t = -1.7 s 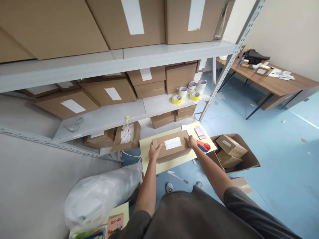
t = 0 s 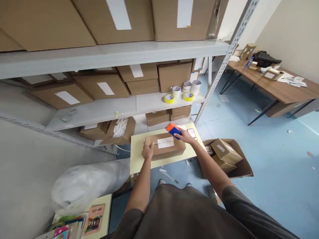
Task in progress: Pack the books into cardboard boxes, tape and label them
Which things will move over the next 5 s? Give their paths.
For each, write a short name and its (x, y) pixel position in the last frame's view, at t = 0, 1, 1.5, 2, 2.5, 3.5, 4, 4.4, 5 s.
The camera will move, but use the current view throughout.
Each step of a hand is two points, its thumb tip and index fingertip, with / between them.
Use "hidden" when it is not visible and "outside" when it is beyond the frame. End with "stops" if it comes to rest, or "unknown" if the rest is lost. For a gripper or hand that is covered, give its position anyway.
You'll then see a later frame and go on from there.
brown cardboard shipping box: (165, 145) (166, 148) (167, 148) (167, 148) (167, 148) (170, 147) (172, 146) (174, 144) (157, 146)
orange and blue tape dispenser: (174, 130) (164, 142) (166, 143) (165, 141) (172, 140) (168, 140) (174, 140) (204, 134) (171, 137)
left hand: (153, 143)/(145, 142) (157, 140)/(158, 140) (156, 139)/(158, 141) (157, 139)/(157, 140) (135, 143)/(135, 143) unknown
right hand: (174, 135)/(176, 133) (166, 145)/(169, 143) (166, 146)/(170, 144) (165, 141)/(172, 141) (169, 140)/(176, 140) (167, 141)/(172, 139) (172, 140)/(178, 139) (201, 135)/(208, 134) (171, 137)/(180, 137)

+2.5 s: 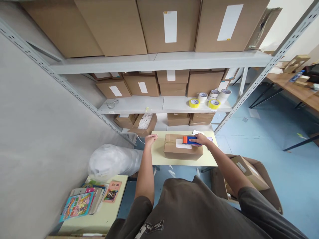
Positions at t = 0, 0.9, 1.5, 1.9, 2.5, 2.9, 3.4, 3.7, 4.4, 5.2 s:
brown cardboard shipping box: (183, 147) (187, 147) (189, 146) (191, 145) (175, 143) (161, 146) (184, 145) (195, 144) (176, 142) (186, 147)
orange and blue tape dispenser: (191, 140) (186, 139) (195, 140) (227, 142) (191, 136) (156, 135) (182, 136) (229, 144) (186, 134) (182, 139)
right hand: (189, 139)/(195, 141) (185, 141)/(190, 140) (191, 141)/(196, 142) (222, 143)/(230, 144) (192, 137)/(200, 139) (157, 135)/(164, 136) (180, 137)/(187, 138) (224, 145)/(234, 147) (185, 134)/(194, 136) (178, 140)/(186, 140)

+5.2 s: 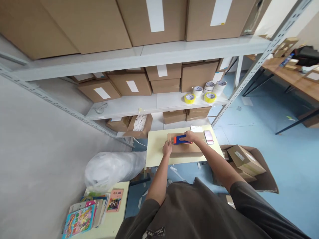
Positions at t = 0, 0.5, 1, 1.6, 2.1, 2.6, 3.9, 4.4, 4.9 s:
brown cardboard shipping box: (185, 146) (186, 144) (175, 141) (169, 146) (176, 142) (174, 141) (173, 136) (171, 138) (171, 136)
orange and blue tape dispenser: (181, 139) (225, 141) (194, 134) (163, 138) (211, 134) (204, 144) (203, 147) stops
left hand: (169, 140)/(168, 141) (171, 139)/(170, 141) (156, 140)/(155, 142) (154, 137)/(153, 136) (163, 136)/(163, 135) (163, 135)/(163, 135) (161, 133)/(157, 128) (165, 148)/(161, 145) (167, 138)/(165, 132)
right hand: (177, 140)/(185, 140) (224, 140)/(232, 142) (192, 133)/(201, 135) (160, 138)/(165, 135) (209, 133)/(217, 133) (202, 144)/(204, 142) (187, 135)/(186, 133) (181, 149)/(182, 145) unknown

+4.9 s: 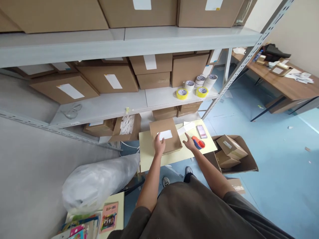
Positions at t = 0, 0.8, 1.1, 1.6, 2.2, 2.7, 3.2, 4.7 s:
white shipping label: (185, 129) (188, 124) (187, 126) (186, 124) (178, 121) (165, 128) (168, 128) (153, 127)
left hand: (163, 138)/(159, 132) (184, 129)/(182, 127) (186, 128)/(184, 129) (184, 124)/(182, 124) (173, 124)/(175, 123) (166, 133)/(166, 136) (168, 134)/(167, 136) (146, 130)/(147, 131)

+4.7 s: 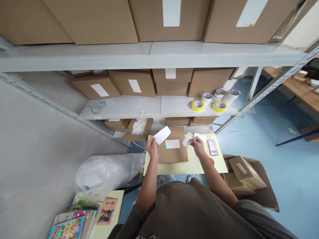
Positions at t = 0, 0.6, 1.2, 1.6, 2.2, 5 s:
white shipping label: (162, 135) (132, 146) (171, 143) (175, 143) (171, 144) (173, 142)
label backing paper: (187, 139) (137, 129) hidden hidden hidden hidden
left hand: (155, 137)/(156, 138) (121, 151)/(125, 150) (163, 148)/(162, 145) (174, 146)/(173, 150) (173, 147)/(172, 151) (161, 161)/(162, 151)
right hand: (190, 140)/(193, 141) (138, 130)/(143, 130) (162, 142)/(164, 145) (179, 147)/(180, 149) (178, 148)/(179, 147) (175, 161)/(181, 151)

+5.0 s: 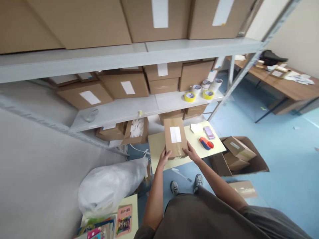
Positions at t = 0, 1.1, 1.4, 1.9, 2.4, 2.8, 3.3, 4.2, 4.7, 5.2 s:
brown cardboard shipping box: (175, 137) (284, 182) (266, 195) stops
orange and blue tape dispenser: (206, 143) (206, 143) (206, 143) (206, 143) (206, 143) (206, 143) (206, 143) (208, 134) (209, 126) (202, 127)
white shipping label: (175, 134) (297, 183) (279, 196) (279, 196) (279, 196) (279, 196) (279, 196) hidden hidden hidden
left hand: (171, 151)/(169, 144) (297, 186)/(289, 176) (290, 175)/(281, 163) (270, 158)/(263, 150) unknown
right hand: (183, 148)/(185, 139) (317, 205)/outside (315, 201)/outside (302, 180)/(306, 175) (250, 151)/(252, 144) (216, 135)/(217, 129) (216, 137)/(216, 132) (210, 138)/(208, 135) (212, 130)/(211, 125) (204, 131)/(202, 125)

